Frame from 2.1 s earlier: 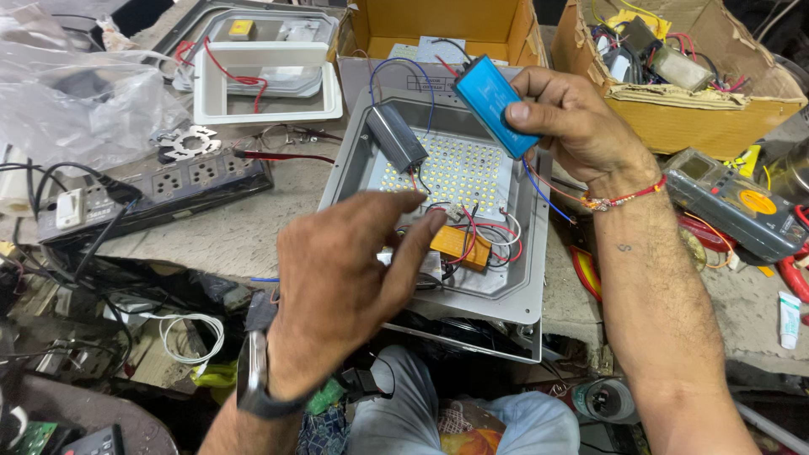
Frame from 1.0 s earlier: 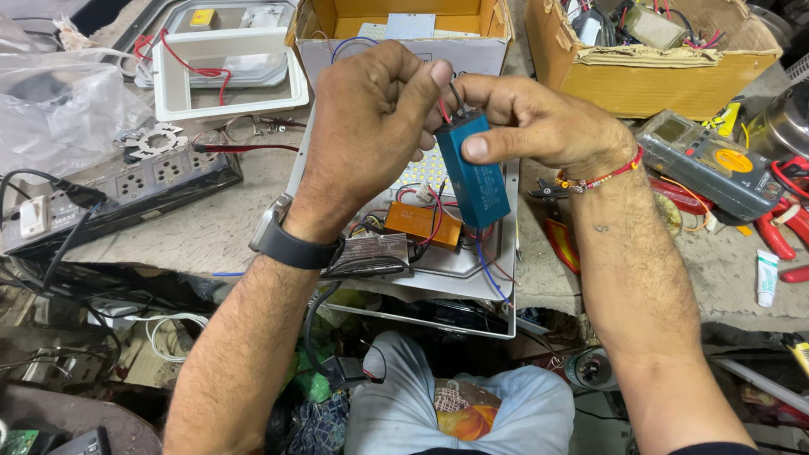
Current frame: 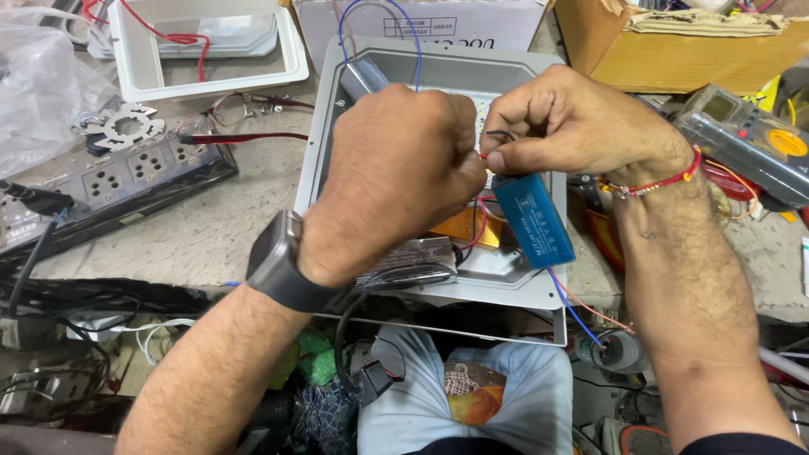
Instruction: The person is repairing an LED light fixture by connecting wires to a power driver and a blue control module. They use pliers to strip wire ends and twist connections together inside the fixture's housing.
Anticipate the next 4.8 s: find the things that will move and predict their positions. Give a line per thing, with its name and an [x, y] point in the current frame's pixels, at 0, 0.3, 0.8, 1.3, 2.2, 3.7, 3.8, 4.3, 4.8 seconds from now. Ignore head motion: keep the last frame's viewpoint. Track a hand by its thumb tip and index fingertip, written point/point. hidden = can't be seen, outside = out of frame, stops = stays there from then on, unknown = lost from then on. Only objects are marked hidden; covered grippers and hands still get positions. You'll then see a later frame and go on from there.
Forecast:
blue LED driver module: [533, 221] [547, 218] [525, 186] [537, 218] hidden [565, 210] stops
silver metal LED driver: [411, 263] [411, 263] [411, 263] [350, 323] [306, 390] [405, 342] [398, 350] [432, 382] [507, 452]
left hand: [480, 158]/[461, 156] [488, 148]/[470, 146] [491, 222]/[474, 225] [473, 197]/[458, 203] [422, 259]/[405, 272] [536, 301]/[527, 301] [536, 308]/[521, 302] [503, 229]/[487, 231] outside
right hand: [496, 167]/[500, 168] [519, 162]/[519, 164] [520, 118]/[520, 109] [478, 199]/[473, 189] [448, 248]/[464, 227] [552, 247]/[560, 247] [548, 256]/[561, 243] [522, 244]/[515, 235] [502, 246]/[507, 238]

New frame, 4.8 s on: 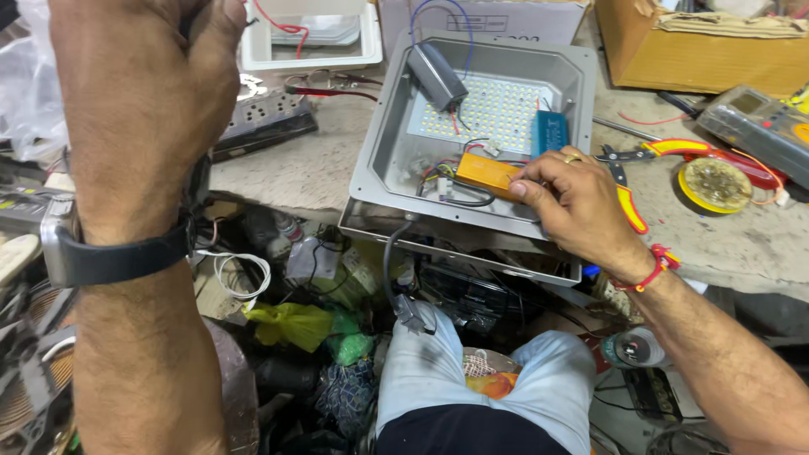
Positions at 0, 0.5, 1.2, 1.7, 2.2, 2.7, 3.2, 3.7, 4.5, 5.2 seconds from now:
blue LED driver module: [550, 133] [550, 133] [550, 133] [550, 133] [551, 153] [482, 151] [431, 189] [395, 162] [400, 169] [384, 162]
grey LED floodlight housing: [478, 133] [478, 133] [478, 130] [475, 162] [486, 161] stops
silver metal LED driver: [470, 210] [537, 166] [657, 102] [667, 115] stops
left hand: [228, 13]/[224, 9] outside/[480, 92] [505, 243]/[529, 205] [432, 252]/[459, 226] [454, 243]/[459, 221] [484, 178]/[469, 67] [436, 201]/[457, 150] [485, 205]/[493, 195] [477, 236]/[480, 219] [304, 136]/[303, 130]
right hand: [516, 188]/[522, 184] [473, 258]/[537, 135] [661, 125]/[678, 85] [572, 192]/[554, 177] [530, 219]/[502, 213] [506, 93]/[500, 80] [502, 189]/[498, 172] [518, 202]/[511, 189] [518, 209]/[518, 202] [444, 187]/[420, 124]

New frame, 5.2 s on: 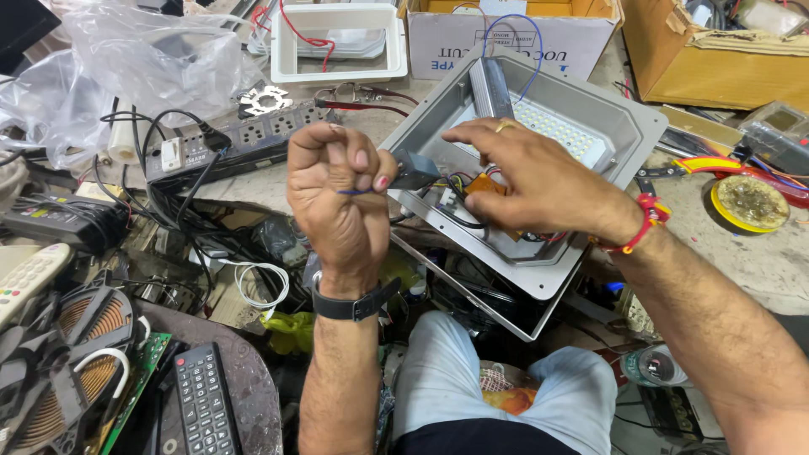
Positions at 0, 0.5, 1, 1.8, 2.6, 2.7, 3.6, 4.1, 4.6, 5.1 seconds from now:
blue LED driver module: [412, 171] [449, 140] hidden hidden [370, 181] [369, 181] [386, 185] [389, 189] stops
left hand: [336, 144]/[335, 138] [286, 68]/[300, 45] [478, 195]/[484, 158] [448, 222]/[451, 208] [449, 189]/[465, 170] [449, 188]/[465, 168] [470, 189]/[475, 171] [476, 187]/[481, 176] [477, 199]/[488, 189] [474, 210]/[488, 196]
right hand: [469, 197]/[447, 134] [486, 152]/[488, 120] [496, 184]/[490, 170] [605, 267]/[622, 260] outside outside [660, 266]/[671, 266] [509, 186]/[510, 175] [511, 188]/[510, 181] [510, 184]/[513, 183]

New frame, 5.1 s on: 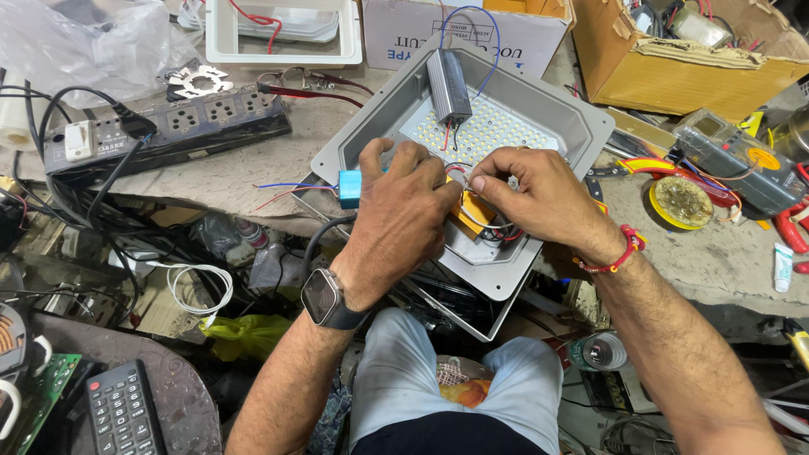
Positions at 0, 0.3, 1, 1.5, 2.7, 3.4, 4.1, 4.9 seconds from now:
blue LED driver module: [351, 188] [351, 187] [357, 189] [375, 186] [372, 181] [378, 173] [382, 178] [379, 171]
left hand: [439, 208]/[452, 194] [436, 213]/[452, 193] [468, 211]/[465, 197] [481, 205]/[476, 202] [469, 197]/[463, 196] [474, 194]/[467, 188] [475, 194]/[469, 192] [468, 196]/[467, 190]
right hand: [474, 183]/[476, 181] [472, 182]/[475, 181] [477, 186]/[483, 172] [498, 188]/[509, 171] [482, 188]/[491, 190] [500, 198]/[492, 178] [475, 182]/[483, 198] [490, 199]/[490, 182]

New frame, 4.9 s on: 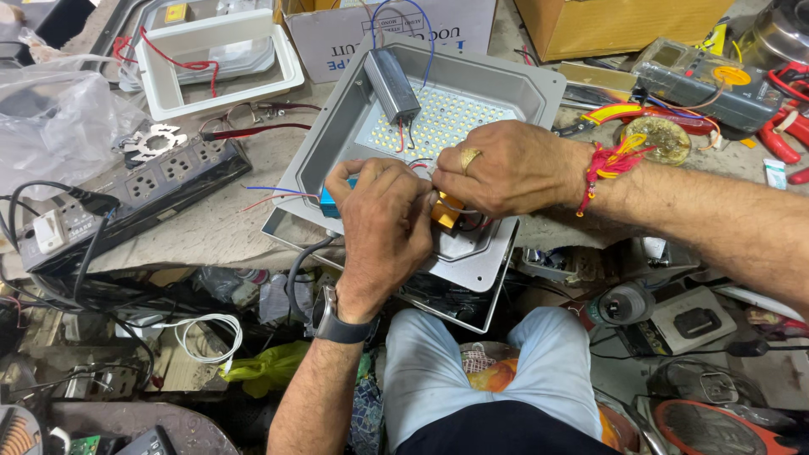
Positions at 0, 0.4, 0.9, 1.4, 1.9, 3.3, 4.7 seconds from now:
blue LED driver module: [334, 196] [336, 198] [396, 199] [399, 210] [393, 247] hidden [422, 270]
left hand: [430, 197]/[426, 193] [428, 205]/[431, 190] [419, 222]/[407, 156] [424, 214]/[408, 199] [430, 198]/[423, 189] [431, 204]/[428, 196] [433, 188]/[414, 201]
right hand: [454, 194]/[449, 177] [447, 188]/[456, 187] [450, 195]/[443, 159] [449, 191]/[446, 175] [447, 196]/[442, 189] [443, 206]/[437, 169] [446, 198]/[448, 194]

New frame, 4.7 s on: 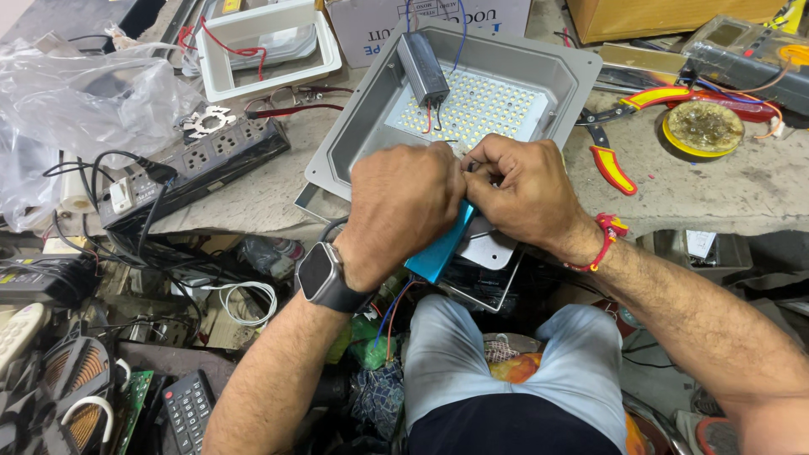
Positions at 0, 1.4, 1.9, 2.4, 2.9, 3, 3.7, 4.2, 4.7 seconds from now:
blue LED driver module: [439, 246] [446, 253] [457, 257] [453, 252] [445, 255] [445, 250] [449, 230] [465, 235] [465, 235]
left hand: [452, 167]/[434, 179] [450, 169]/[444, 195] [436, 193]/[448, 170] [445, 195]/[437, 182] [448, 197]/[436, 195] [446, 177]/[427, 193] [314, 133]/[321, 126] [291, 277]/[308, 272] [359, 397]/[361, 395]
right hand: [465, 177]/[467, 173] [455, 192]/[459, 183] [468, 190]/[467, 182] [464, 190]/[465, 183] [453, 198]/[457, 189] [457, 191]/[460, 184] [454, 165]/[455, 140] unknown

